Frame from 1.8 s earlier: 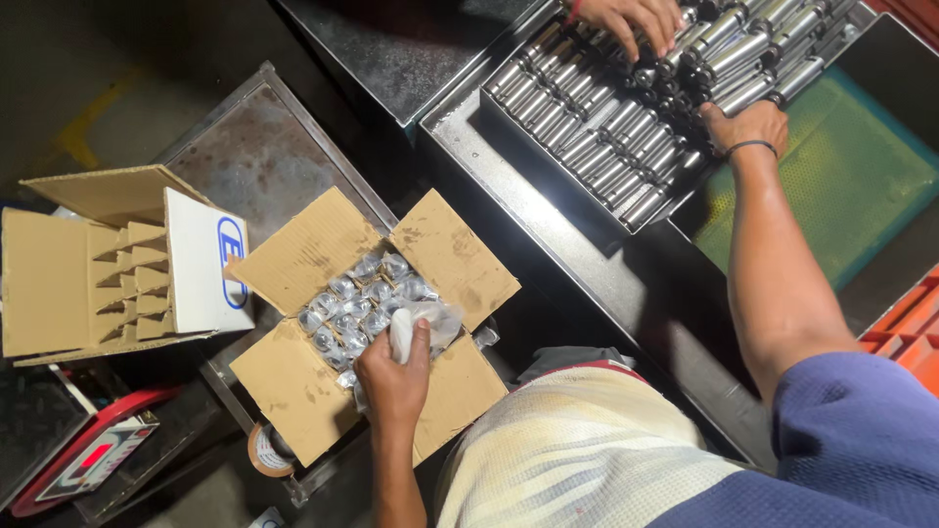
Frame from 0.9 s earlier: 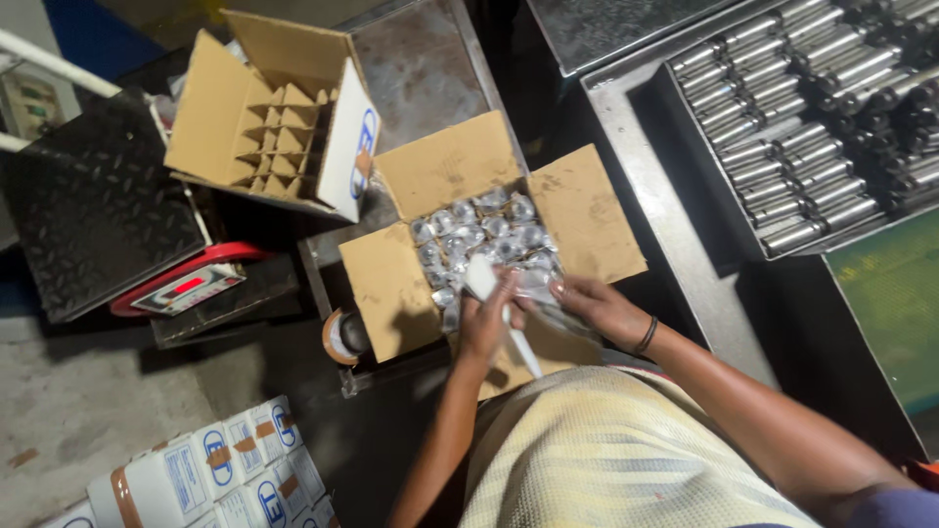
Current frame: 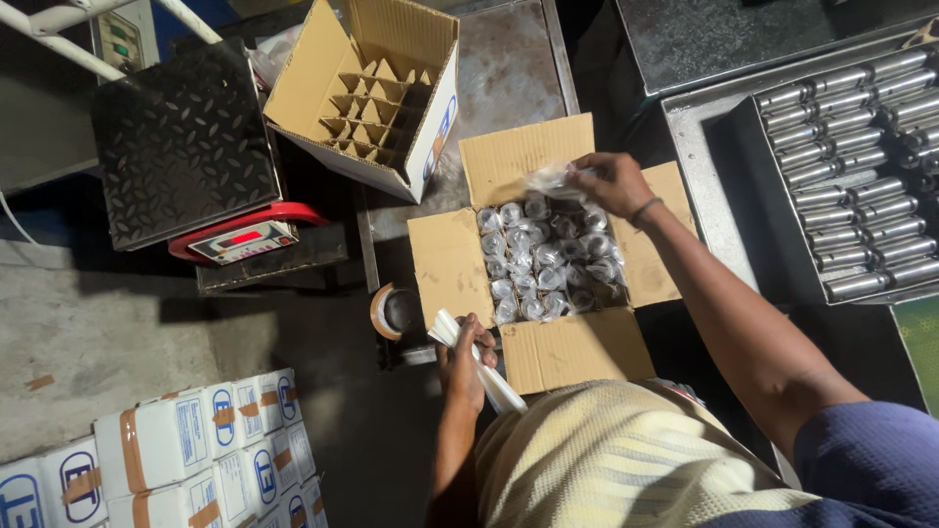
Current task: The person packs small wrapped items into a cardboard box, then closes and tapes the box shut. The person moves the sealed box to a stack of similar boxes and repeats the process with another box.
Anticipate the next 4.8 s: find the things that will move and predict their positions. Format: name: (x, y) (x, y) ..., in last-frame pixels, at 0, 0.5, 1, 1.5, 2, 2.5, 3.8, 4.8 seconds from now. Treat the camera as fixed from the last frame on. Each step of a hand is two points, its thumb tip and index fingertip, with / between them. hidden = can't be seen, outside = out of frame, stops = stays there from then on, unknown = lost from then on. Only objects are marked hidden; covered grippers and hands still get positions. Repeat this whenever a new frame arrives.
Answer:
bundle of white plastic sleeves: (472, 356) (493, 346) (533, 291) (615, 307) (590, 277) (596, 274) (547, 296) (496, 294)
steel cylindrical pin: hidden hidden hidden hidden outside outside (619, 306) (607, 239)
clear plastic sleeve: (549, 180) (565, 193) hidden hidden hidden hidden hidden hidden
clear plastic sleeve: hidden hidden (564, 310) (665, 316) (622, 280) (633, 277) (617, 306) (604, 240)
left hand: (473, 317)/(476, 329) (497, 321)/(505, 314) (544, 287)/(554, 275) (648, 300)/(638, 304) (615, 277)/(592, 286) (620, 274)/(603, 273) (563, 267)/(570, 269) (507, 297)/(491, 295)
right hand: (566, 185)/(568, 175) (564, 201)/(577, 186) (581, 291)/(585, 282) (671, 318)/(669, 275) outside (937, 199)/outside (639, 281)/(612, 278) (612, 237)/(608, 236)

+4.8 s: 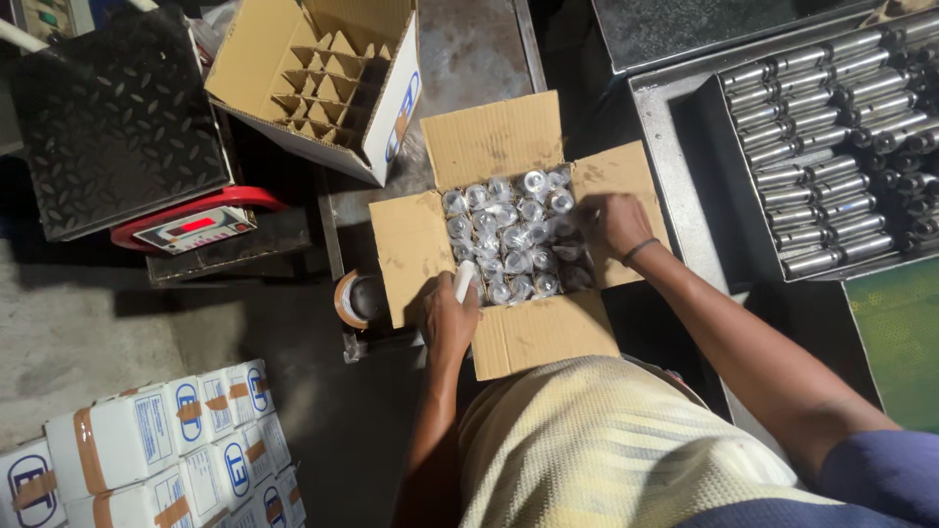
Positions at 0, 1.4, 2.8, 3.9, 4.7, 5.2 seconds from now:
white cardboard box of wrapped parts: (516, 238) (516, 238) (522, 246) (493, 285) (506, 284) (520, 281)
roll of brown tape: (357, 299) (357, 299) (357, 299) (357, 299) (357, 299) (423, 263)
bundle of white plastic sleeves: (465, 280) (527, 182) (480, 322) (364, 321) (460, 348) (469, 339)
left hand: (476, 284)/(459, 282) (536, 183)/(510, 178) (497, 332)/(494, 321) (438, 283)/(427, 247) (519, 315)/(507, 278) (533, 302)/(506, 276)
right hand: (580, 221)/(576, 219) (564, 204)/(565, 185) (645, 292)/(599, 297) (501, 339)/(517, 281) (503, 266)/(495, 248) (477, 280)/(446, 260)

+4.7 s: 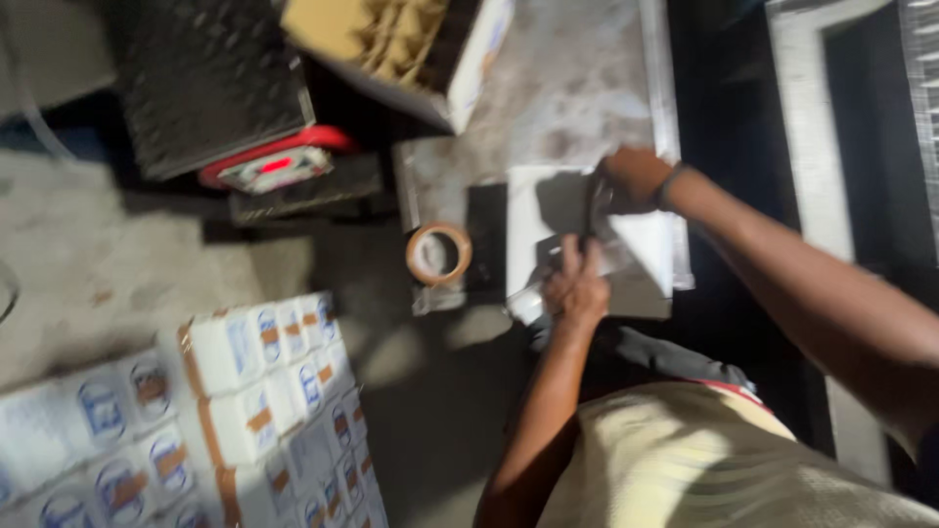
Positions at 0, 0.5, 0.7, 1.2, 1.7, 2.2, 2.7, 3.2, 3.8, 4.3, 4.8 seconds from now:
roll of brown tape: (437, 252) (504, 217) (606, 222) (607, 201) (589, 221) (597, 320) (492, 419) (557, 362) (582, 333) (586, 324) (581, 331)
bundle of white plastic sleeves: (528, 304) (539, 295) (539, 294) (570, 282) (561, 286) (568, 346) (476, 457) (545, 402) (560, 359) (562, 375) (555, 342)
left hand: (594, 275)/(585, 234) (612, 262)/(585, 232) (610, 268)/(596, 237) (618, 269)/(590, 236) (625, 262)/(589, 248) (621, 366)/(597, 356) (506, 439)/(500, 438) (578, 391)/(562, 375) (606, 364)/(588, 350) (599, 370)/(599, 366) (578, 334)/(555, 331)
right hand: (585, 222)/(577, 201) (559, 237)/(526, 213) (632, 243)/(628, 221) (607, 199)/(593, 183) (571, 176)/(572, 168) (524, 198)/(548, 169) (520, 237)/(523, 173) (596, 335)/(581, 310) (581, 218)/(584, 196) (565, 156)/(574, 141) (525, 198)/(532, 159)

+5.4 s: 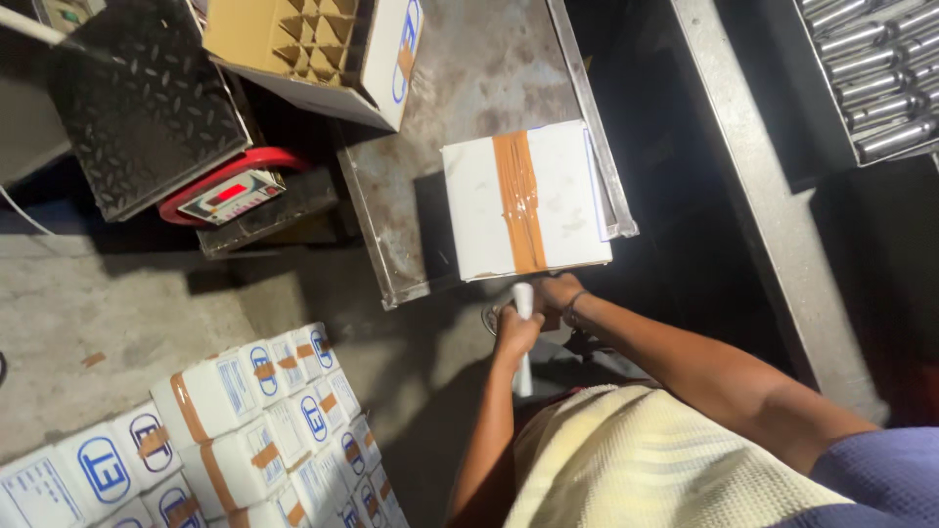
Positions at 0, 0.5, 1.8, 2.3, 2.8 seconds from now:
white cardboard box of wrapped parts: (525, 201) (525, 201) (450, 241) (178, 120) (216, 115)
roll of brown tape: (540, 302) hidden hidden (332, 255) (332, 255)
bundle of white plastic sleeves: (522, 330) (457, 371) (443, 388) (187, 206) (255, 336)
left hand: (539, 315)/(533, 317) (476, 363)/(469, 369) (401, 341)/(414, 325) (195, 211)/(204, 218) (239, 313)/(242, 305)
right hand: (527, 279)/(528, 293) (482, 334)/(486, 316) (508, 130)/(486, 139) (141, 22)/outside (306, 112)/(308, 106)

